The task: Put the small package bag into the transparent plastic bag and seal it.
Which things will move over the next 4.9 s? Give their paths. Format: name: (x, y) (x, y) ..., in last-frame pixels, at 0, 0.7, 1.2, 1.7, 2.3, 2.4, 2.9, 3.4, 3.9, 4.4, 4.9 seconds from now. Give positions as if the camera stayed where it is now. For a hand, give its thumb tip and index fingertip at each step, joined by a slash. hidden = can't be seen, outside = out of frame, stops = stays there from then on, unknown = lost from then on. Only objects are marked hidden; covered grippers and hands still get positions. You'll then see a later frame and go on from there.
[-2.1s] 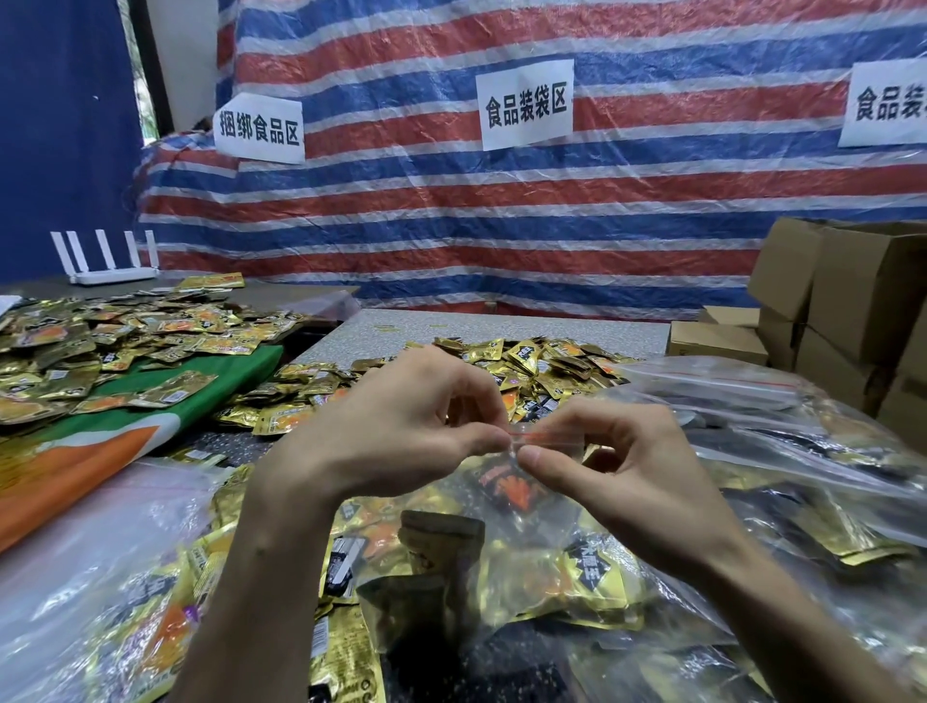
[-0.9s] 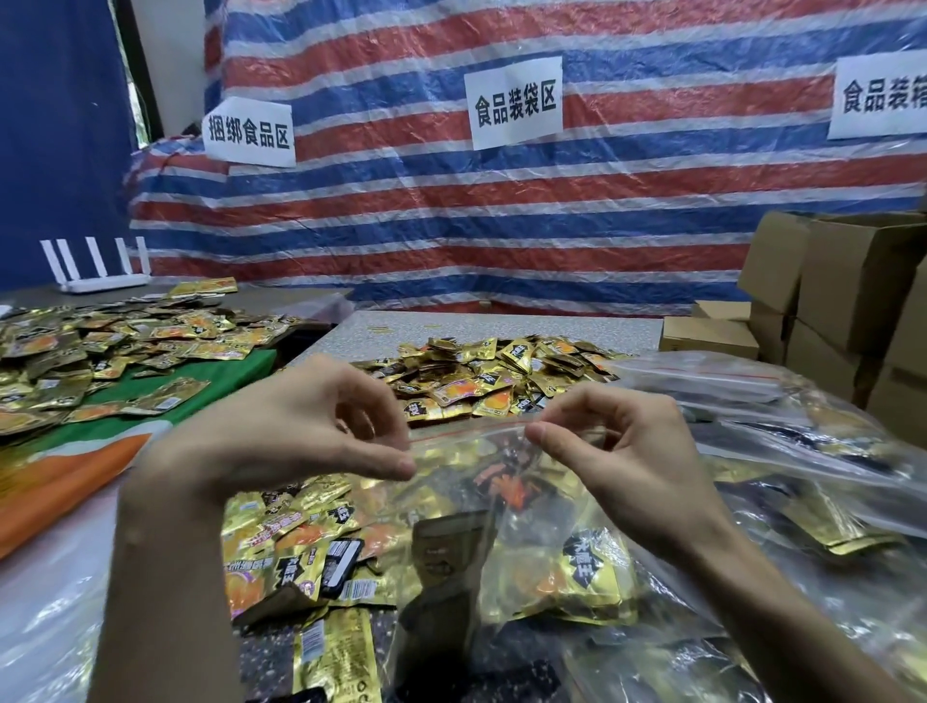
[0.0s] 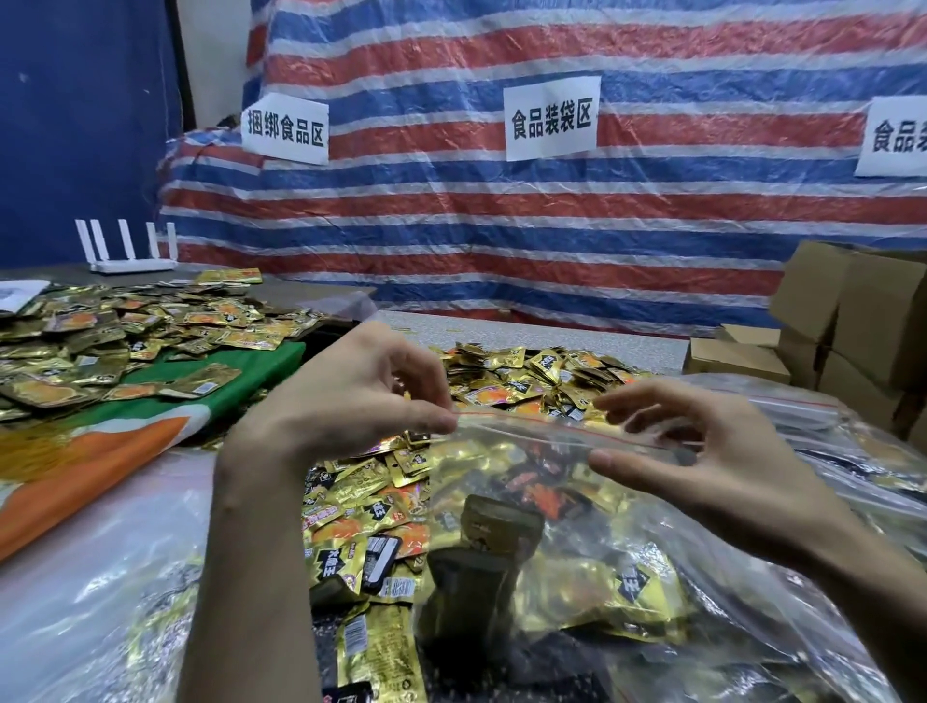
clear zip bag with two gold packets: (529, 536) (521, 562) (514, 564) (533, 571) (538, 577) (548, 576) (589, 594) (618, 603) (630, 561) (815, 243) (785, 393)
left hand: (463, 425)/(452, 428) (500, 434)/(493, 434) (499, 442)/(493, 440) (516, 444)/(508, 460) (490, 435)/(492, 454) (491, 436)/(490, 457) (498, 438)/(487, 452) (506, 442)/(489, 453) (617, 423)/(611, 443) (735, 431)/(713, 369) (700, 431)/(685, 409)
right hand: (598, 466)/(587, 410) (488, 436)/(488, 439) (495, 445)/(500, 450) (508, 451)/(517, 463) (614, 494)/(609, 498) (632, 499)/(629, 501) (694, 528)/(682, 524) (731, 556)/(735, 562) (562, 560)/(544, 497) (842, 248)/(836, 287) (725, 409)/(761, 396)

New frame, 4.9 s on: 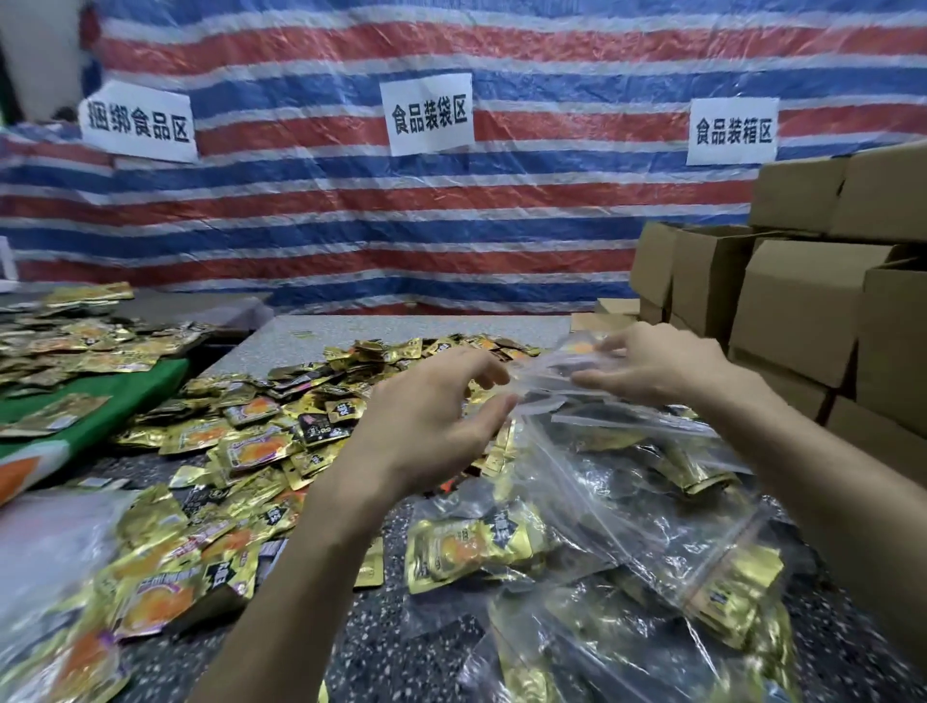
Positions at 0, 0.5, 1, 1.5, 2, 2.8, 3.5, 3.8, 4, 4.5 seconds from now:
clear zip bag: hidden hidden hidden (12, 593) (272, 499) (437, 593) (482, 652) (417, 618) (432, 634) (409, 653)
left hand: (518, 392)/(512, 375) (331, 466)/(328, 447) (17, 629)/(29, 626) outside (311, 548)/(316, 541) (353, 610)/(367, 611) (512, 616)/(492, 602) (384, 553)/(419, 591) (401, 560)/(440, 605) (332, 547)/(365, 587)
right hand: (560, 371)/(595, 357) (422, 467)/(424, 439) (389, 532)/(386, 510) (415, 523)/(407, 512) (397, 480)/(360, 542) (468, 515)/(463, 530) (446, 565)/(473, 582) (489, 529)/(497, 500) (449, 603)/(405, 545) (486, 614)/(485, 625)

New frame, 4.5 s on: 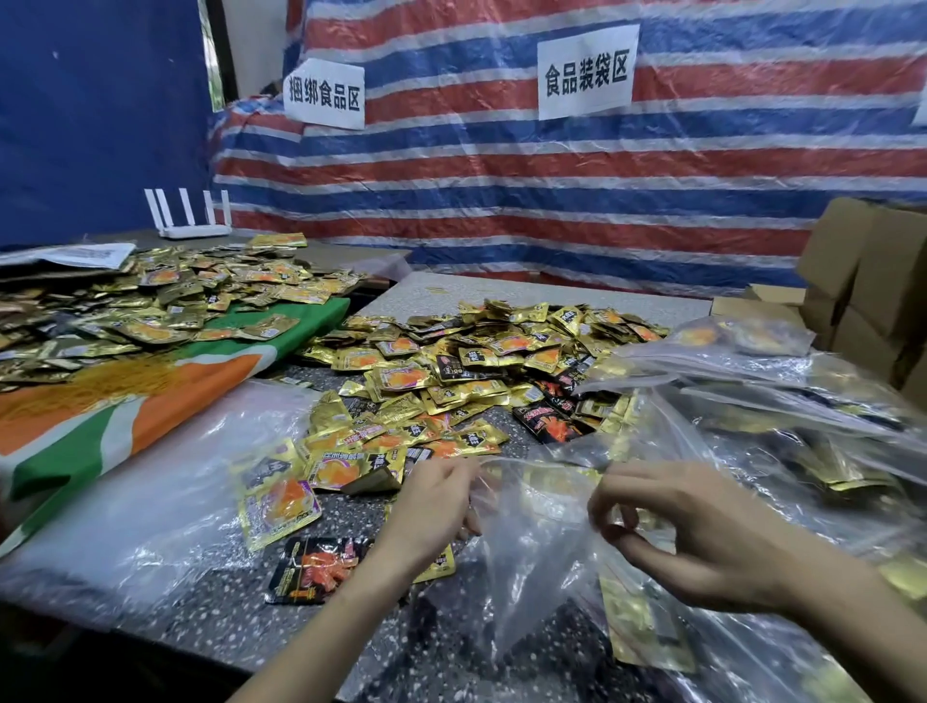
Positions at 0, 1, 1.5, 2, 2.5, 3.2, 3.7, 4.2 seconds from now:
clear zip bag: (533, 544) (542, 499) (557, 464) (553, 437) (551, 445) (545, 429) (547, 440) (551, 448)
black and red snack packet: (549, 423) (549, 423) (561, 372) (560, 290) (578, 353) (565, 444) (589, 440) (587, 470)
gold snack packet: hidden hidden hidden hidden hidden hidden (467, 384) (495, 301)
left hand: (474, 454)/(496, 492) (501, 416)/(511, 378) (540, 393)/(533, 386) (523, 304)/(506, 309) (568, 387)/(546, 372) (463, 390)/(457, 383) (452, 380)/(443, 384) (465, 245)/(464, 265)
right hand: (607, 527)/(607, 532) (587, 474)/(573, 474) (598, 427)/(592, 427) (584, 414)/(582, 419) (579, 397)/(576, 401) (587, 370)/(589, 372) (576, 386)/(575, 393) (577, 393)/(579, 398)

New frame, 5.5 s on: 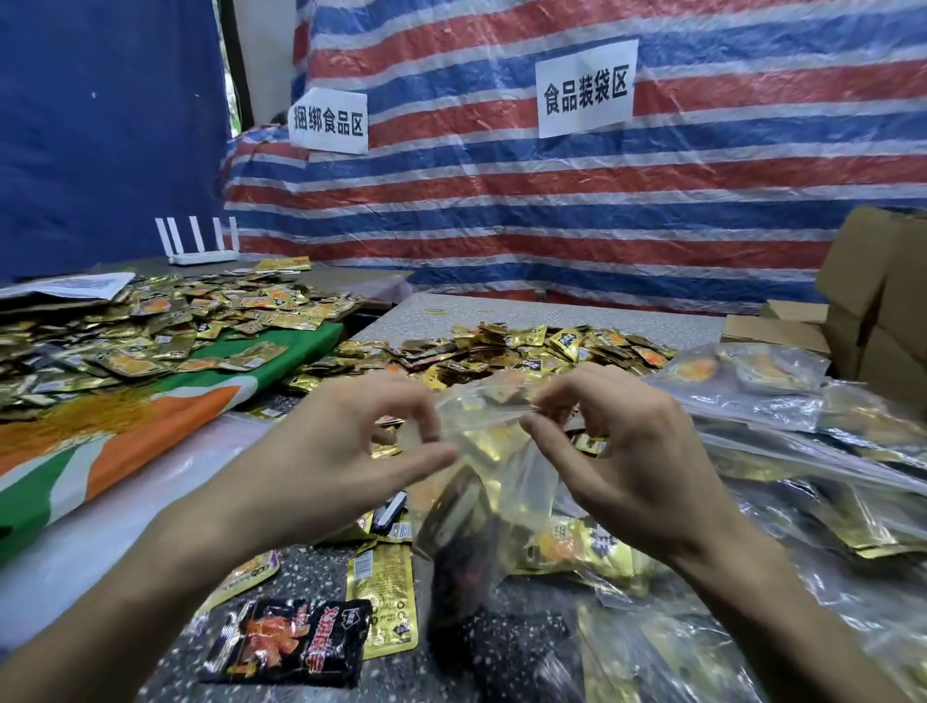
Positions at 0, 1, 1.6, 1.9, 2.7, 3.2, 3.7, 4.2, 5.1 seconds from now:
clear zip bag: (485, 500) (439, 561) (422, 601) (408, 601) (415, 616) (428, 588) (456, 583) (477, 582) (634, 399)
black and red snack packet: (456, 580) (390, 632) (393, 648) (390, 644) (393, 656) (395, 634) (403, 627) (404, 631) (544, 426)
gold snack packet: (461, 522) (439, 569) (436, 580) (431, 578) (445, 594) (460, 594) (464, 575) (469, 585) (593, 433)
left hand: (469, 445)/(440, 453) (366, 445)/(361, 405) (407, 454)/(325, 442) (401, 453)/(385, 431) (421, 460)/(421, 475) (401, 437)/(403, 465) (383, 424)/(390, 458) (390, 421)/(400, 451) (521, 456)/(530, 407)
right hand: (524, 415)/(540, 423) (595, 460)/(595, 423) (401, 456)/(406, 420) (415, 452)/(411, 457) (399, 464)/(423, 472) (467, 472)/(480, 479) (579, 486)/(592, 497) (638, 520)/(648, 530) (624, 425)/(617, 424)

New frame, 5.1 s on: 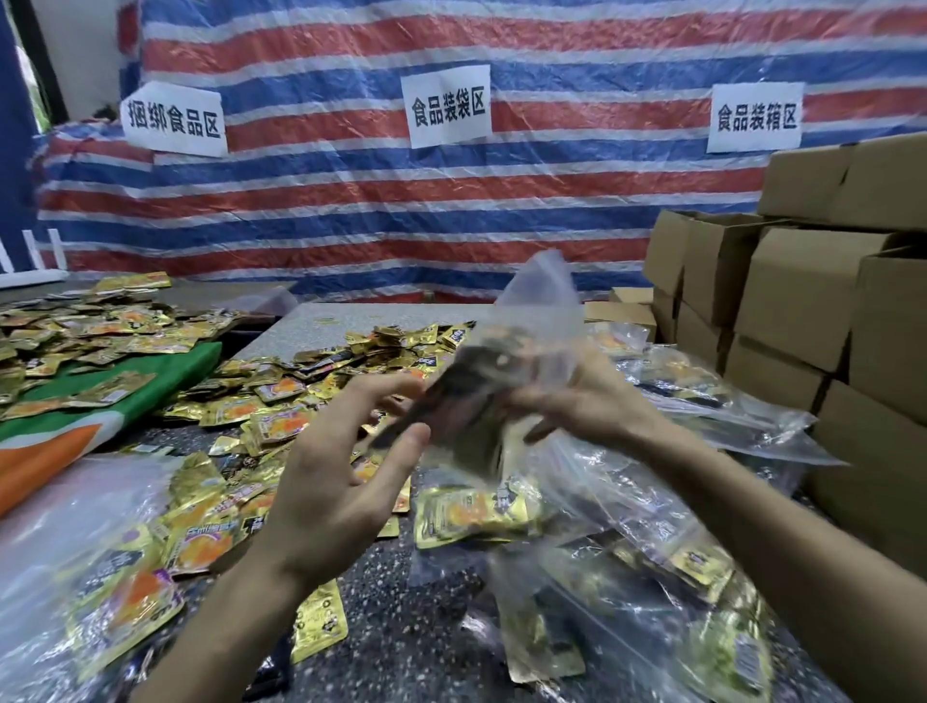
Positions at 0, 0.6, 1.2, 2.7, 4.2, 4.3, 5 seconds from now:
clear zip bag: (507, 370) (612, 359) (631, 353) stops
clear zip bag: hidden hidden hidden (411, 431) (400, 460) (422, 456) (423, 455)
left hand: (423, 429)/(427, 388) (427, 475)/(436, 459) (322, 460)/(323, 447) (410, 460)/(412, 436) (341, 396)/(372, 428) (345, 387)/(374, 417) (376, 432)/(359, 435)
right hand: (505, 395)/(500, 395) (603, 391)/(626, 367) (400, 448)/(403, 422) (411, 384)/(426, 417) (420, 433)/(416, 442) (434, 413)/(434, 428) (434, 420)/(424, 422)

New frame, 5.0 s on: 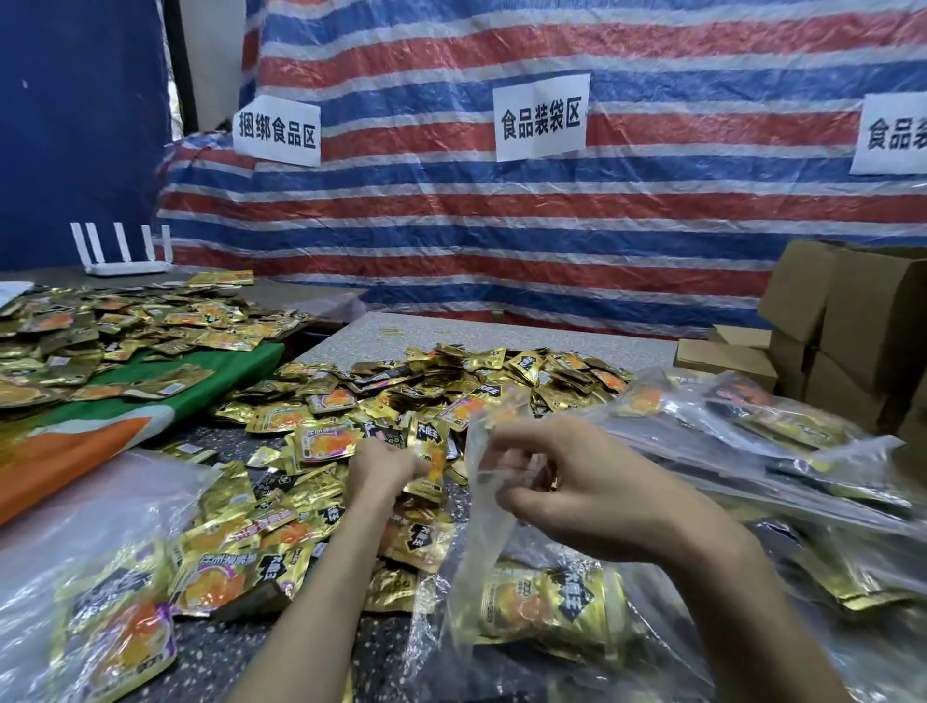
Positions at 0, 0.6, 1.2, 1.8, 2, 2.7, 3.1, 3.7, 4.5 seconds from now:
clear zip bag: (478, 536) (497, 551) (494, 554) (498, 541) (507, 531) (495, 522) (490, 504) (475, 517) (472, 549)
gold snack packet with black logo: (426, 458) (469, 347) (473, 344) (455, 390) (470, 428) (474, 562) (468, 541) (442, 552) (437, 610)
gold snack packet: hidden hidden hidden hidden hidden hidden (370, 456) (427, 349) (460, 493)
left hand: (425, 468)/(405, 470) (459, 378)/(468, 330) (465, 351)/(467, 304) (451, 427)/(468, 365) (454, 401)/(461, 374) (402, 472)/(390, 423) (406, 419)/(393, 418) (415, 279)/(395, 318) (516, 430)/(431, 447)
right hand: (497, 485)/(484, 490) (544, 488)/(502, 527) (491, 493)/(481, 514) (519, 451)/(507, 450) (543, 430)/(540, 435) (517, 452)/(520, 457) (511, 441)/(513, 448) (500, 463)/(495, 464) (489, 465)/(489, 465)

